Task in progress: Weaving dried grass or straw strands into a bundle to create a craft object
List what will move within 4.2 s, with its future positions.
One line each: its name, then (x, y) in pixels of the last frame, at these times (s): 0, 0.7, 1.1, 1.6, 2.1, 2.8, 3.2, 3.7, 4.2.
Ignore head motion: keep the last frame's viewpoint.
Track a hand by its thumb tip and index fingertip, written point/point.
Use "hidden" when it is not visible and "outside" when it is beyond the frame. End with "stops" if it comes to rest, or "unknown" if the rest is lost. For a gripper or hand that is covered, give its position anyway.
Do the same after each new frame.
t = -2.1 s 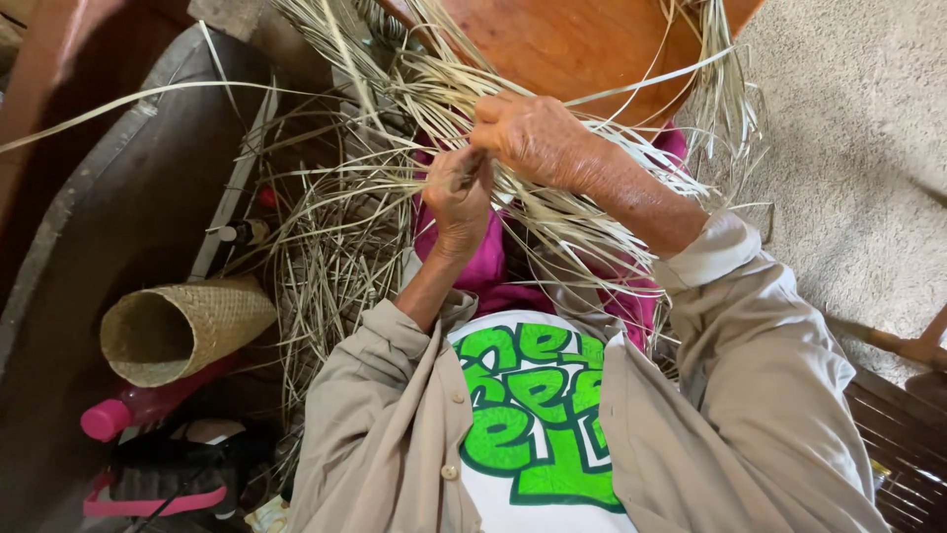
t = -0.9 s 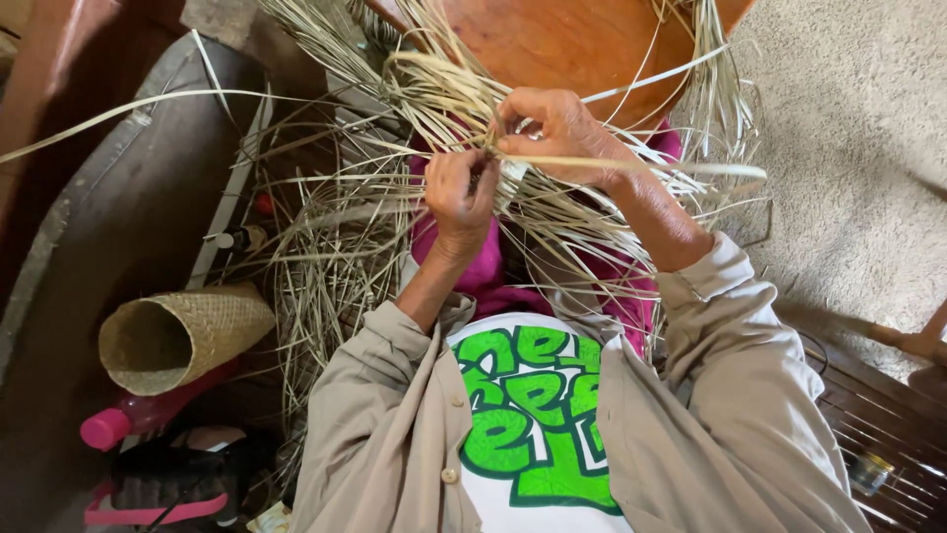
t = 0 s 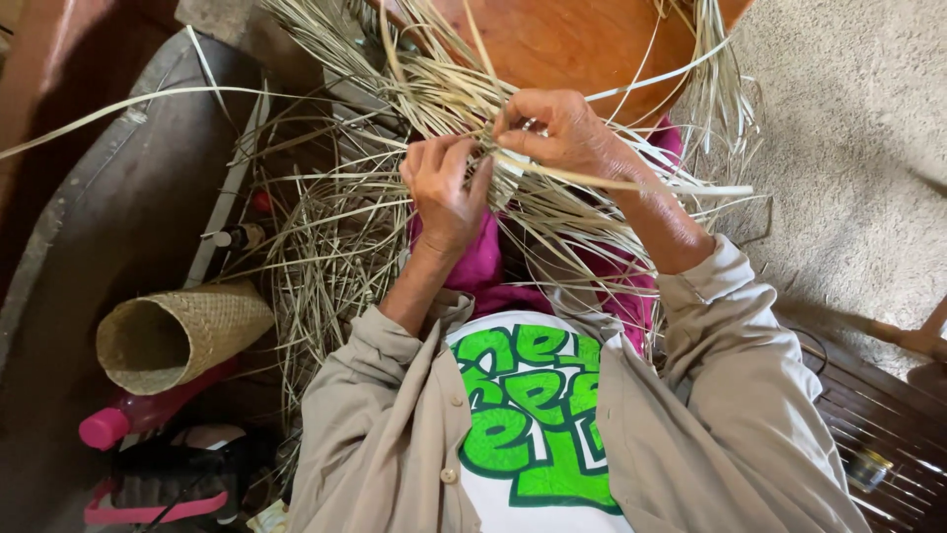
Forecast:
partly woven straw piece: (500, 160) (508, 153) (514, 146) (505, 163) (520, 156) (520, 156) (519, 155) (541, 163) (503, 263)
left hand: (492, 155)/(478, 146) (497, 147)/(490, 146) (486, 143)/(483, 151) (485, 163)/(484, 157) (500, 159)/(501, 155) (325, 220)/(290, 170) (491, 248)/(493, 237) (471, 188)/(487, 190) (369, 126)/(409, 105)
right hand: (505, 142)/(501, 138) (531, 136)/(524, 133) (473, 229)/(472, 232) (485, 143)/(494, 141) (537, 182)/(539, 182) (540, 165)/(560, 100) (534, 175)/(559, 145) (526, 254)/(579, 165) (552, 310)/(525, 280)

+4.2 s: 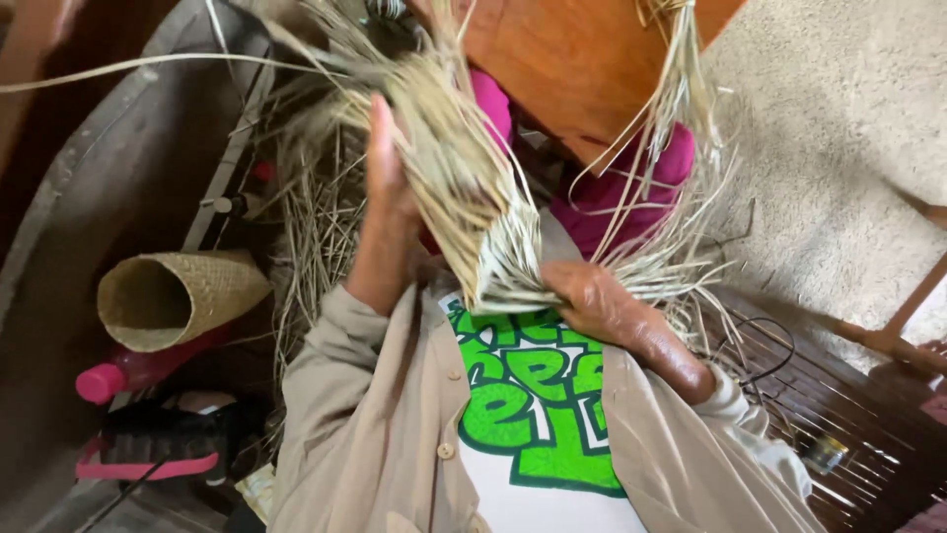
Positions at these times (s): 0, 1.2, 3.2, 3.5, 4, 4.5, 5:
partly woven straw piece: (506, 252) (536, 171) (545, 188) (538, 174) (586, 150) stops
tied bundle of straw strands: (684, 71) (684, 71) hidden hidden (598, 86) (601, 97) (615, 98)
left hand: (376, 106)/(417, 86) (524, 190)/(497, 159) (596, 261)/(593, 212) (576, 254)/(582, 246) (435, 312)/(454, 322) (475, 162)/(487, 152) (516, 216)/(503, 211)
right hand: (553, 300)/(528, 270) (512, 254)/(512, 232) unknown

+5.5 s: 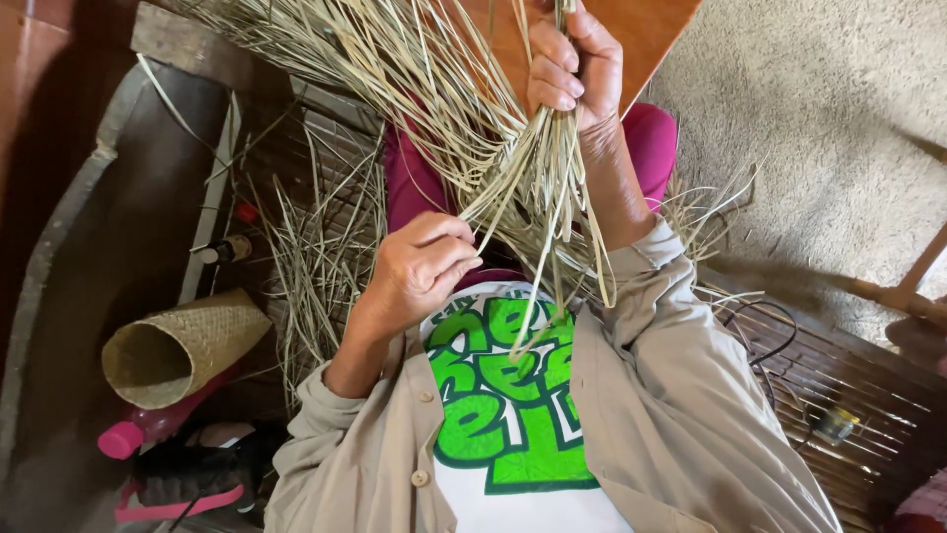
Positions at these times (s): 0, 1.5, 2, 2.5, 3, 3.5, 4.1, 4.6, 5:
tied bundle of straw strands: (555, 116) (560, 122) (562, 123) (556, 121) (522, 113) (521, 111) (531, 118) (576, 100) (603, 91)
single long straw strand: hidden hidden hidden hidden hidden hidden (493, 186) (422, 123) (200, 222)
left hand: (476, 258)/(471, 257) (480, 238)/(478, 220) (468, 233)/(467, 223) (450, 223)/(446, 219) (454, 229)/(463, 219) (502, 227)/(494, 218) (495, 232)/(482, 230) (244, 221)/(234, 213) (92, 278)/(90, 305)
right hand: (577, 13)/outside (600, 14)/(598, 39) (601, 18)/(596, 11) (575, 13)/(563, 7) (521, 9)/(516, 34) (527, 1)/(534, 41) (535, 8)/(536, 35) outside unknown

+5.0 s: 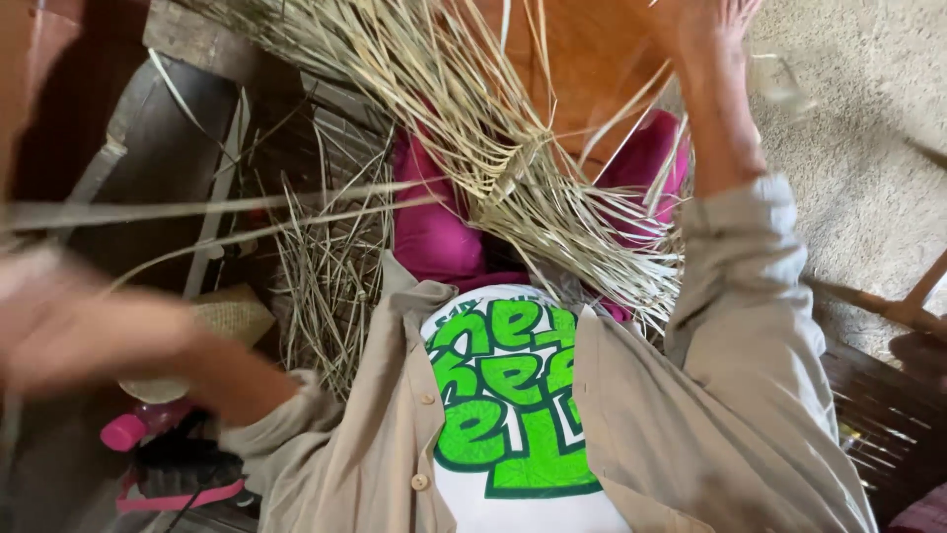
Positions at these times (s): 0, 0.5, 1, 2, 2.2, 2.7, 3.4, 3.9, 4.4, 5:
partly woven straw piece: (512, 167) (512, 167) (512, 167) (512, 167) (512, 167) (512, 167) (515, 176) (499, 167) (483, 169) (479, 172)
tied bundle of straw strands: (613, 83) (675, 62) stops
single long straw strand: (207, 207) (369, 204) (436, 180) (475, 183) (463, 171) (511, 116) (539, 120) (532, 107) hidden hidden
left hand: (100, 261)/(97, 287) (472, 183)/(469, 177) (391, 176)/(394, 177) (428, 224)/(426, 231) (366, 240)/(364, 249) (424, 212)/(433, 208) (494, 192)/(484, 184) (481, 187)/(464, 182) (475, 175)/(471, 178) (463, 178)/(457, 178)

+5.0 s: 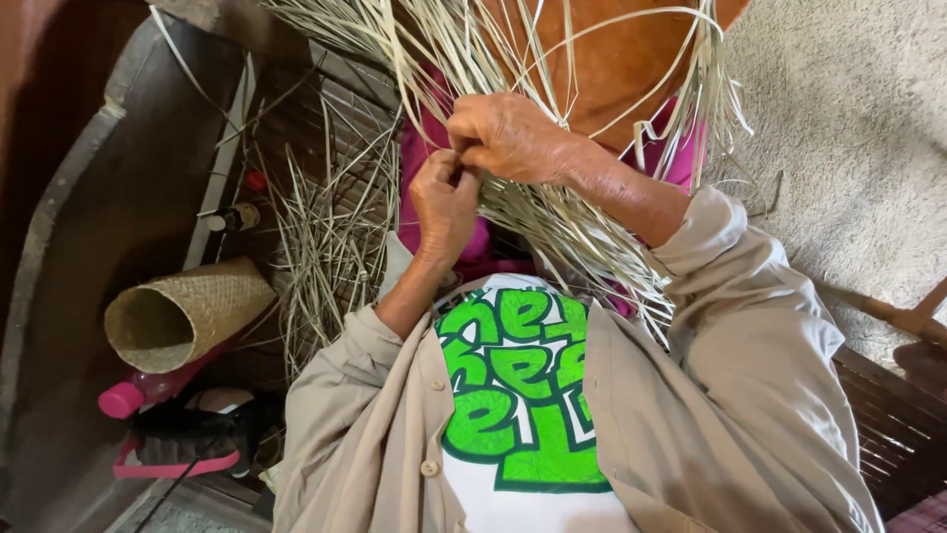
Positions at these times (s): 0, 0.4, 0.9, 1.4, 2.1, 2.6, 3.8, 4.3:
left hand: (474, 170)/(468, 170) (478, 167)/(474, 171) (474, 162)/(471, 171) (465, 174)/(470, 166) (475, 162)/(479, 164) stops
right hand: (464, 154)/(476, 156) (463, 154)/(470, 153) (463, 149)/(469, 147) (469, 144)/(469, 143) (490, 157)/(500, 159) (502, 149)/(510, 151) (513, 155)/(487, 157) (488, 140)/(490, 141)

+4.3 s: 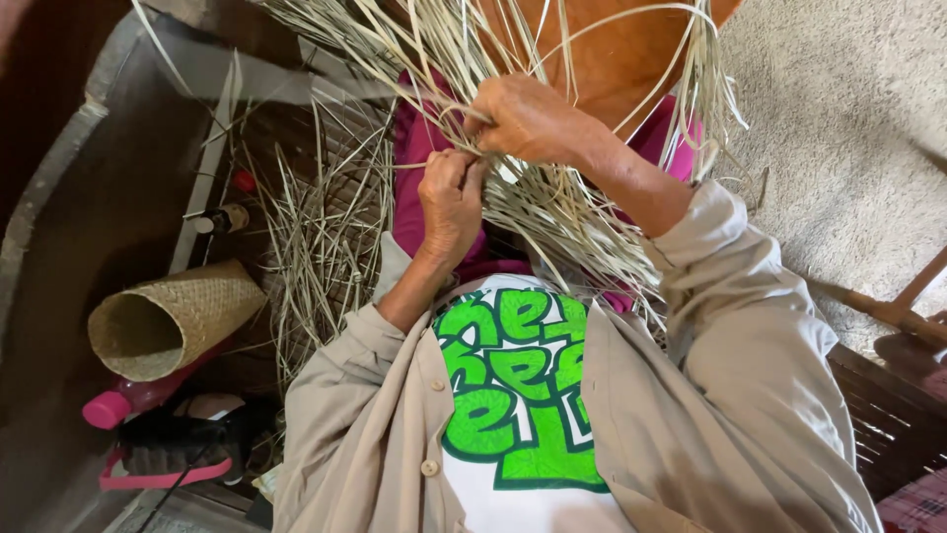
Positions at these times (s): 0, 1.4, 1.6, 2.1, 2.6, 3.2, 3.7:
partly woven straw piece: (503, 166) (504, 171) (505, 171) (510, 171) (509, 171) (523, 161) (518, 165)
left hand: (483, 166)/(479, 167) (492, 164)/(490, 160) (492, 160)/(493, 162) (496, 157)/(485, 169) (488, 153)/(488, 162) (489, 158)/(479, 161) (432, 107)/(433, 122)
right hand: (483, 142)/(485, 143) (507, 170)/(518, 168) (503, 162)/(511, 161) (490, 148)/(489, 145) (513, 146)/(531, 156) (457, 287)/(458, 278) (528, 192)/(525, 199)

